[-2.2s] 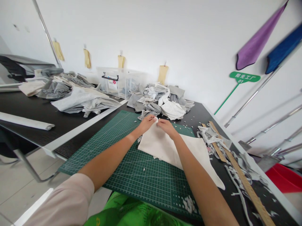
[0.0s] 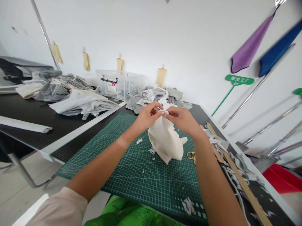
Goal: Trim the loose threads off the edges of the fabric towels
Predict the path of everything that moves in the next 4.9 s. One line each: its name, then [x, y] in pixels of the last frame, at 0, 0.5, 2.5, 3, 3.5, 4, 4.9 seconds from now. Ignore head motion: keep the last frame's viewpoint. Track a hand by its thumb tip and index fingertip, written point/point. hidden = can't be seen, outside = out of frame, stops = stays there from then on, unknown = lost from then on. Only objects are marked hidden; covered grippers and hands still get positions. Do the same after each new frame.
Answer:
cream towel: [166, 138] [169, 136] [200, 125] [190, 125] [189, 128] [182, 119] [179, 118]
left hand: [165, 112]/[163, 111] [172, 117]/[170, 120] [156, 110]/[157, 113] [151, 100]/[151, 101] [152, 104]/[150, 105] [145, 93]/[142, 93] [139, 88]/[137, 87]
right hand: [165, 114]/[165, 117] [177, 105]/[176, 107] unknown

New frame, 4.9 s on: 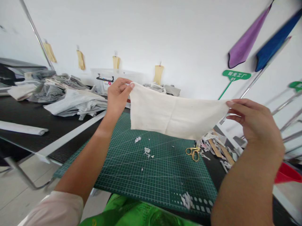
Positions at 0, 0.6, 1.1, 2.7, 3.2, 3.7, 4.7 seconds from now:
cream towel: [175, 115] [173, 126] [179, 142] [77, 110] [88, 105] [94, 108] [94, 108]
left hand: [134, 85]/[132, 85] [145, 100]/[145, 96] [187, 158]/[186, 138] [96, 107]/[90, 109] [100, 106]/[95, 107] [130, 106]/[126, 105] [147, 71]/[149, 69]
right hand: [227, 105]/[230, 102] [215, 100]/[217, 98] [189, 102]/[190, 102] [212, 99]/[209, 100] [205, 99]/[203, 101] [204, 100]/[201, 102] [189, 101]/[185, 105]

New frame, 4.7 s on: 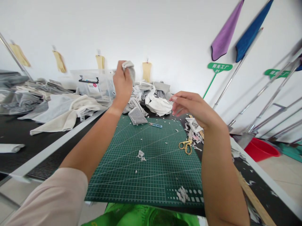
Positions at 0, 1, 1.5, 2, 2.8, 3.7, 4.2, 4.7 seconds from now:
grey and beige towel: [129, 71] [181, 109] [183, 117] [176, 121] [169, 124] [166, 127] [164, 113] [173, 115]
folded grey cloth: [137, 116] [141, 115] [149, 112] hidden hidden hidden [143, 114] [143, 114]
left hand: [128, 68]/[131, 66] [144, 115]/[141, 116] [152, 116]/[152, 115] [161, 119]/[161, 121] [163, 101]/[163, 104] [166, 99]/[168, 108] [152, 94]/[155, 91] [120, 73]/[123, 64]
right hand: [173, 97]/[170, 101] [183, 100]/[184, 101] [182, 100]/[183, 105] [178, 104]/[180, 110] [173, 103]/[175, 102] [170, 101]/[172, 107] [196, 84]/[194, 88] [241, 75]/[231, 82]

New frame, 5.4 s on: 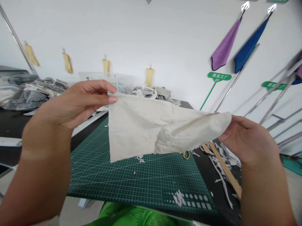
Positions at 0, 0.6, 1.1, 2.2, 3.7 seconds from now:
grey and beige towel: [160, 127] [158, 162] [154, 160] [148, 155] [151, 155]
small blue thread cutter: [156, 129] [156, 129] [156, 129] [154, 128] [139, 124]
left hand: [114, 102]/[114, 94] [122, 122]/[127, 116] [133, 134]/[132, 134] [128, 131]/[126, 133] [136, 127]/[138, 127]
right hand: [228, 114]/[220, 113] [202, 143]/[198, 141] [182, 142]/[183, 145] [157, 130]/[159, 128] [139, 126]/[139, 125]

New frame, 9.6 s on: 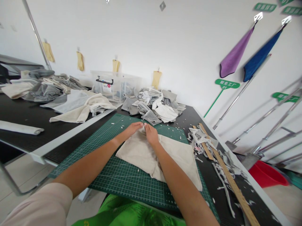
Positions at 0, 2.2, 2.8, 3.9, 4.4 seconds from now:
left hand: [144, 125]/[143, 128] [158, 129]/[160, 127] [171, 136]/[171, 136] [175, 137]/[176, 137] [176, 137]/[177, 137]
right hand: [146, 124]/[144, 129] [182, 134]/[183, 142] [181, 141]/[184, 142] [180, 137]/[179, 139] [180, 139]/[178, 139]

